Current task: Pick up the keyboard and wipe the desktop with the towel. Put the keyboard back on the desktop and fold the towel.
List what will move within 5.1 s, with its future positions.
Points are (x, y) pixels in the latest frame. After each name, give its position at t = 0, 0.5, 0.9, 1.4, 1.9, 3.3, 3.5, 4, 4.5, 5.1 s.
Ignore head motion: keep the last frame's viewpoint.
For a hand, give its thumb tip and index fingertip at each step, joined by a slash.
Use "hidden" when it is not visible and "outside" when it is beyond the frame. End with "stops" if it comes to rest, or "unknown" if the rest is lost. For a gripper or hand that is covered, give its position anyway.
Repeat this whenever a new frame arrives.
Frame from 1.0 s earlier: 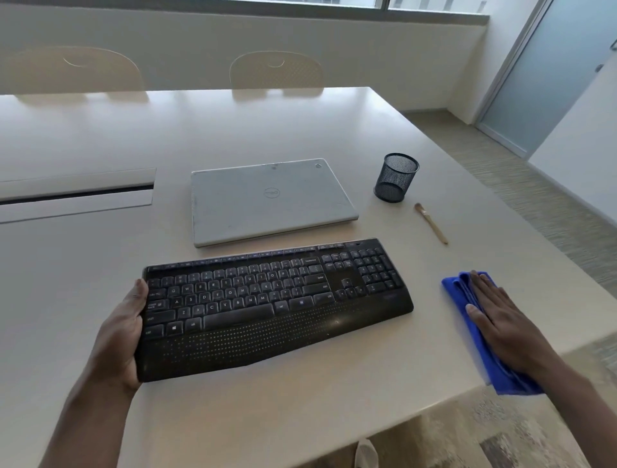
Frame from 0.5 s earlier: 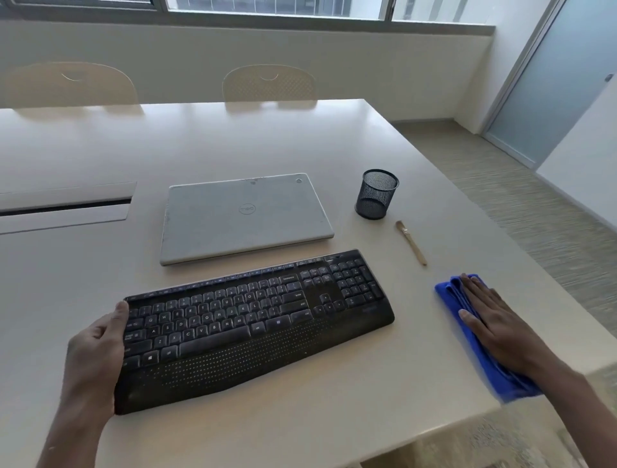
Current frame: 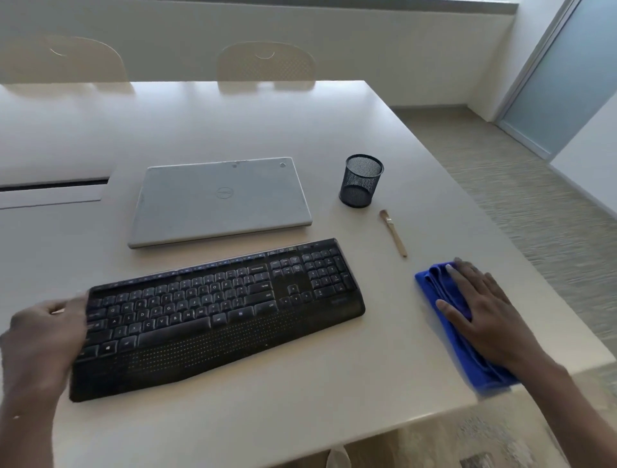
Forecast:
blue towel: (465, 328) (461, 322) (475, 326) (482, 325) (491, 312) (496, 297) (496, 298) (486, 293) stops
small wooden brush: (393, 234) (393, 234) (393, 234) (393, 234) (393, 234) (393, 234) (393, 234) (393, 234) (393, 234) (390, 210)
right hand: (443, 302)/(452, 268) (445, 308)/(461, 298) (465, 293)/(462, 294) (478, 291)/(477, 290) (499, 291)/(495, 259) (486, 279)/(477, 251) (485, 279)/(478, 251) (460, 254)/(460, 236) (392, 214)/(403, 210) (391, 196)/(391, 191)

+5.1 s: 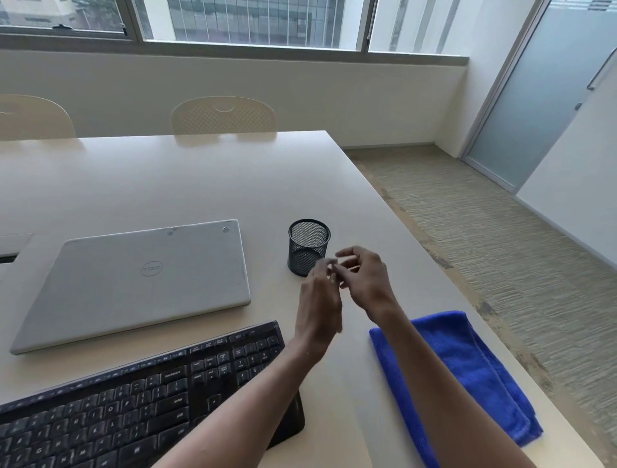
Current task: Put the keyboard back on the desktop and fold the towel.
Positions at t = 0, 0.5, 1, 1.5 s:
small wooden brush: (335, 285) (316, 194) (308, 236) (310, 237)
left hand: (331, 272)/(340, 263) (314, 182)/(311, 176) (300, 221)/(304, 218) (299, 226)/(304, 218)
right hand: (336, 266)/(336, 261) (325, 180)/(319, 173) (307, 220)/(304, 216) (312, 216)/(314, 207)

